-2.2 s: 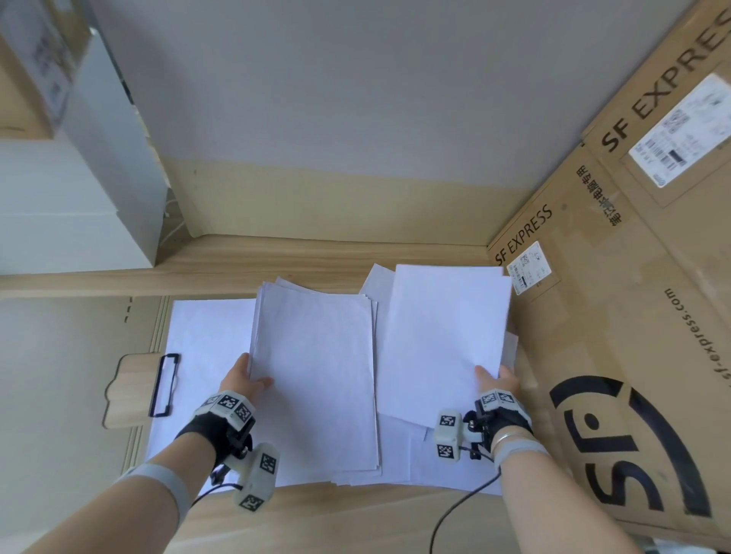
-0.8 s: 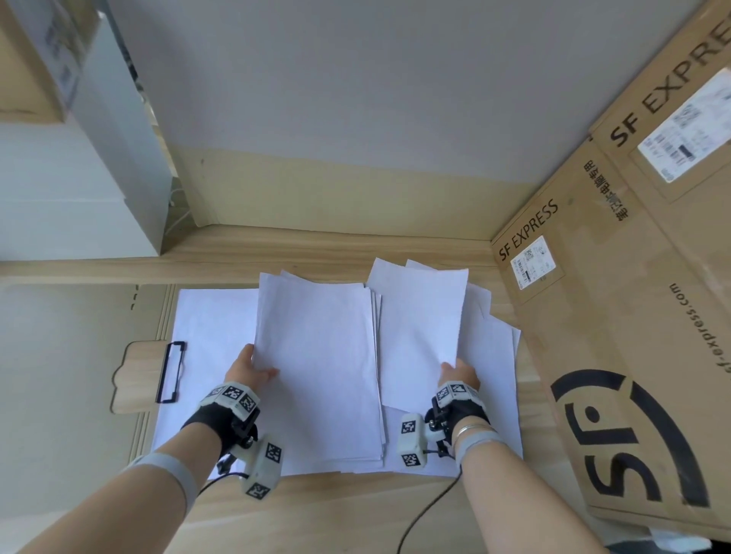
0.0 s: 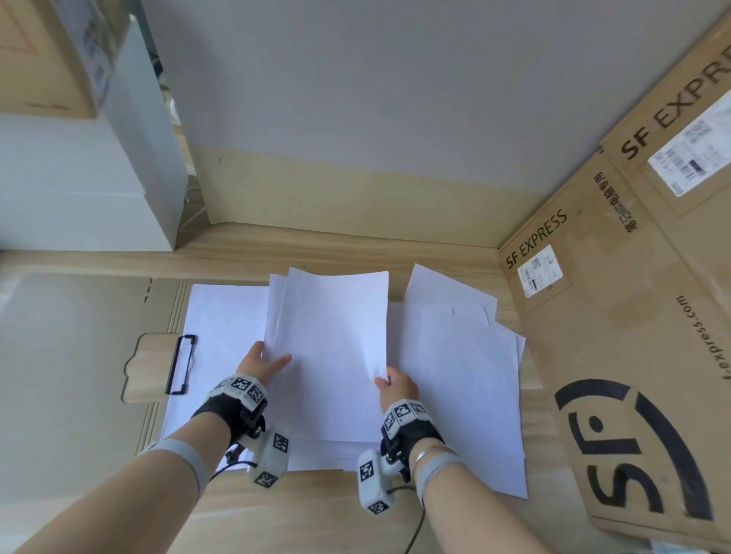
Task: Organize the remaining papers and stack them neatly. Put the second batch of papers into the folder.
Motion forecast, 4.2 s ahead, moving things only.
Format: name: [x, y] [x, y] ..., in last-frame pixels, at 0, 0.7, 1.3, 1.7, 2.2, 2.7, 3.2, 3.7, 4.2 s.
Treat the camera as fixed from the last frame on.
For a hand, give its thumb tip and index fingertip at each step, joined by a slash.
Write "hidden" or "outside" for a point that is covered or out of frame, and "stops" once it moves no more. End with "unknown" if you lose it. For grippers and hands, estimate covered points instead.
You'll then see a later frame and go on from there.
stack of white paper: [326, 366] [419, 254] [420, 286] [421, 289] [415, 298] [411, 298] [405, 270] [292, 343] [289, 353]
left hand: [287, 355]/[270, 348] [350, 282]/[349, 257] [383, 196]/[369, 201] [371, 194]/[374, 213] [375, 281]/[373, 267] [374, 296]/[369, 287] [354, 286]/[345, 287] [253, 352]/[236, 351] [204, 365]/[199, 345]
right hand: [381, 379]/[380, 379] [457, 282]/[459, 291] [448, 301]/[460, 294] [443, 301]/[458, 294] [430, 307]/[446, 304] [427, 321]/[442, 311] [420, 308]/[427, 312] [327, 354]/[336, 346] [325, 366]/[333, 358]

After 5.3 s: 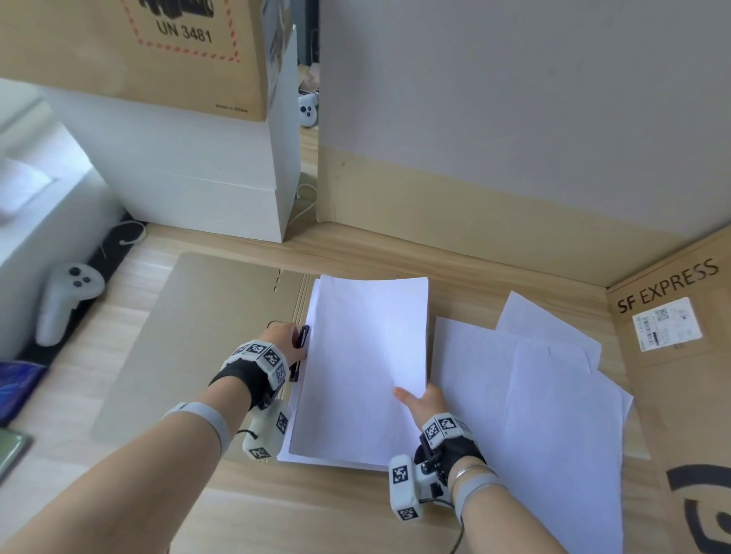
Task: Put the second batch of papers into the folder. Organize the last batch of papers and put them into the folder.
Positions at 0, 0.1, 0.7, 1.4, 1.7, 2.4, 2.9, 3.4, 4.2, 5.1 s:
batch of white paper sheets: [535, 417] [535, 417] [535, 417] [535, 417] [535, 417] [535, 417] [535, 417] [535, 417] [535, 417] [556, 422]
black folder clip: [299, 348] [297, 348] [296, 353] [301, 352] [308, 354] [309, 355] [309, 355] [313, 344] [304, 356] [304, 356]
left hand: [304, 345]/[295, 346] [301, 348]/[296, 340] [297, 349]/[308, 343] [306, 354]/[314, 329] [313, 352]/[315, 327] [313, 352]/[316, 327] [314, 352]/[315, 326] [312, 354]/[318, 327] [408, 361]/[418, 363] [392, 367]/[397, 366]
right hand: [396, 391]/[407, 385] [396, 391]/[407, 385] [390, 389]/[397, 383] [391, 386]/[403, 382] [389, 389]/[402, 381] [410, 394]/[427, 376] [407, 376]/[414, 389] [443, 383]/[445, 370] [503, 422]/[528, 405] [483, 405]/[484, 382]

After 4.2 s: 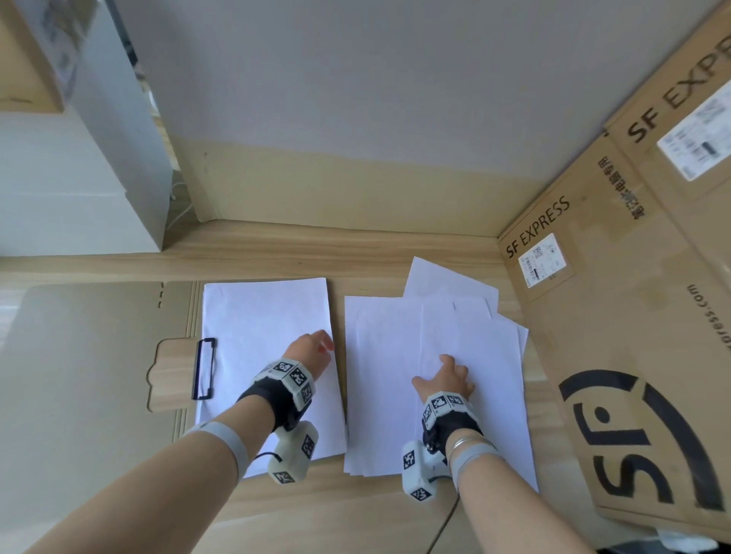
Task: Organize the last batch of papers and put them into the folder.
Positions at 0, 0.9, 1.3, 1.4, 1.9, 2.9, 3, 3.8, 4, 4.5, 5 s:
batch of white paper sheets: [440, 383] [441, 370] [387, 377] [371, 380] [350, 378] [343, 372] [342, 373] [345, 372] [345, 373] [323, 367] [358, 360]
thin bundle of white paper: hidden hidden hidden hidden hidden [462, 378] [462, 378] [457, 345] [469, 323] [454, 317] [375, 351]
left hand: [317, 347]/[330, 346] [303, 356]/[310, 354] [342, 353]/[348, 347] [330, 351]/[334, 345] [284, 352]/[290, 337] [294, 350]/[287, 338] [289, 351]/[285, 337] [289, 349]/[286, 335] [286, 349]/[285, 334] [269, 342]/[268, 331] [281, 345]/[280, 336]
right hand: [419, 381]/[441, 359] [396, 370]/[395, 348] [371, 358]/[371, 352] [415, 361]/[418, 349] [470, 372]/[479, 372] [397, 360]/[399, 355] [420, 363]/[439, 348] [500, 353]/[502, 351] [513, 333]/[513, 334] [502, 336]/[498, 334] [427, 348]/[422, 344]

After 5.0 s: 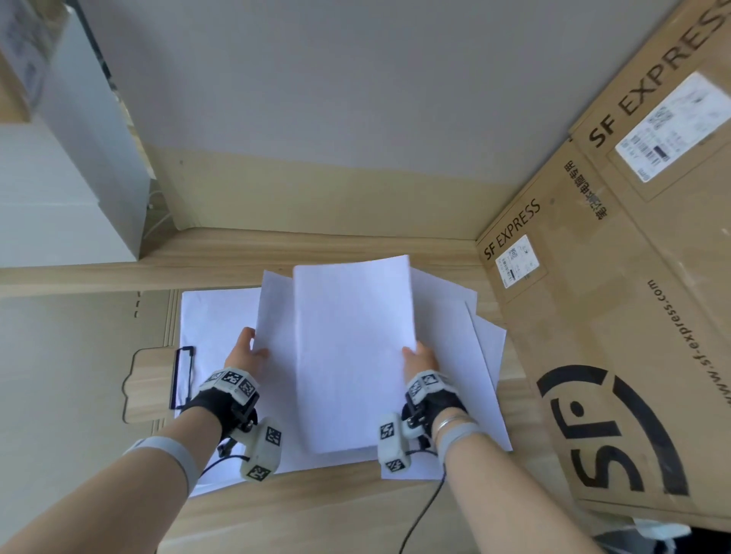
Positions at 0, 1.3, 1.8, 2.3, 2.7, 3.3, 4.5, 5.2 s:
batch of white paper sheets: [337, 363] [321, 372] [319, 371] [323, 370] [321, 370] [313, 364] [321, 363] [403, 260]
left hand: [260, 351]/[259, 342] [275, 356]/[267, 344] [274, 356]/[265, 342] [283, 354]/[264, 343] [274, 358]/[261, 344] [266, 353]/[254, 341] [254, 338]/[250, 342] [339, 287]/[335, 263]
right hand: [407, 350]/[403, 346] [456, 401]/[488, 389] [480, 351]/[477, 352] [380, 361]/[380, 360] [449, 389]/[499, 390] [444, 352]/[461, 358] [374, 355]/[379, 351] [439, 285]/[445, 278]

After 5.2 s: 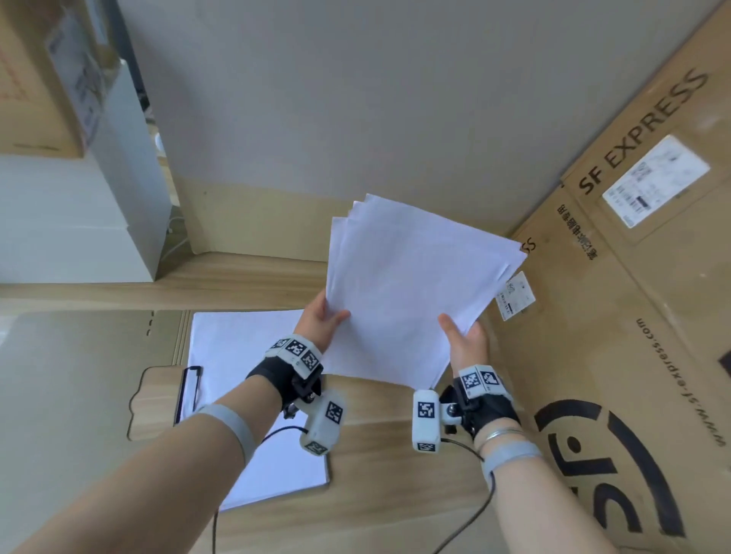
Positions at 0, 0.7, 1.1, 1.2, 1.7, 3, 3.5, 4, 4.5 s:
batch of white paper sheets: [405, 291] [415, 309] [414, 314] [410, 320] [333, 341] [264, 392] [262, 394] [252, 401] [253, 399]
black folder clip: [188, 394] [188, 394] [188, 394] [188, 394] hidden [186, 385] [173, 395] [174, 398] [178, 399]
left hand: [344, 314]/[341, 291] [373, 294]/[368, 276] [355, 309]/[365, 302] [356, 320]/[364, 318] [295, 344]/[284, 338] [184, 376]/[182, 384] [176, 394]/[183, 365] [178, 388]/[188, 375] [190, 397]/[190, 383]
right hand: [438, 316]/[444, 309] [431, 326]/[445, 320] [427, 338]/[440, 330] [420, 343]/[430, 334] [365, 346]/[381, 351] [290, 397]/[315, 399] [293, 398]/[317, 398] [284, 398]/[311, 394] [285, 399]/[297, 398]

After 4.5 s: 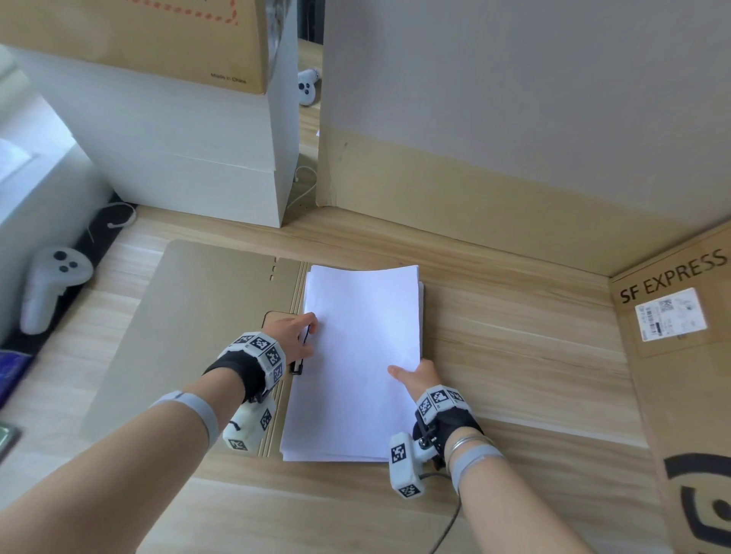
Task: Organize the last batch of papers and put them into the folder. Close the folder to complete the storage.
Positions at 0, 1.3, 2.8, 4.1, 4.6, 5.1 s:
batch of white paper sheets: [358, 361] [367, 356] [367, 356] [376, 356] [427, 355] [469, 264]
black folder clip: [300, 347] [305, 349] [318, 347] [325, 349] [328, 349] [335, 359]
left hand: [306, 346]/[308, 333] [311, 342]/[315, 323] [323, 339]/[324, 331] [326, 339]/[328, 332] [328, 342]/[326, 319] [415, 264]/[425, 241]
right hand: [390, 369]/[398, 370] [313, 459]/[295, 385] [410, 358]/[429, 333] [404, 343]/[439, 328] [470, 353]/[473, 350] [513, 294]/[513, 284]

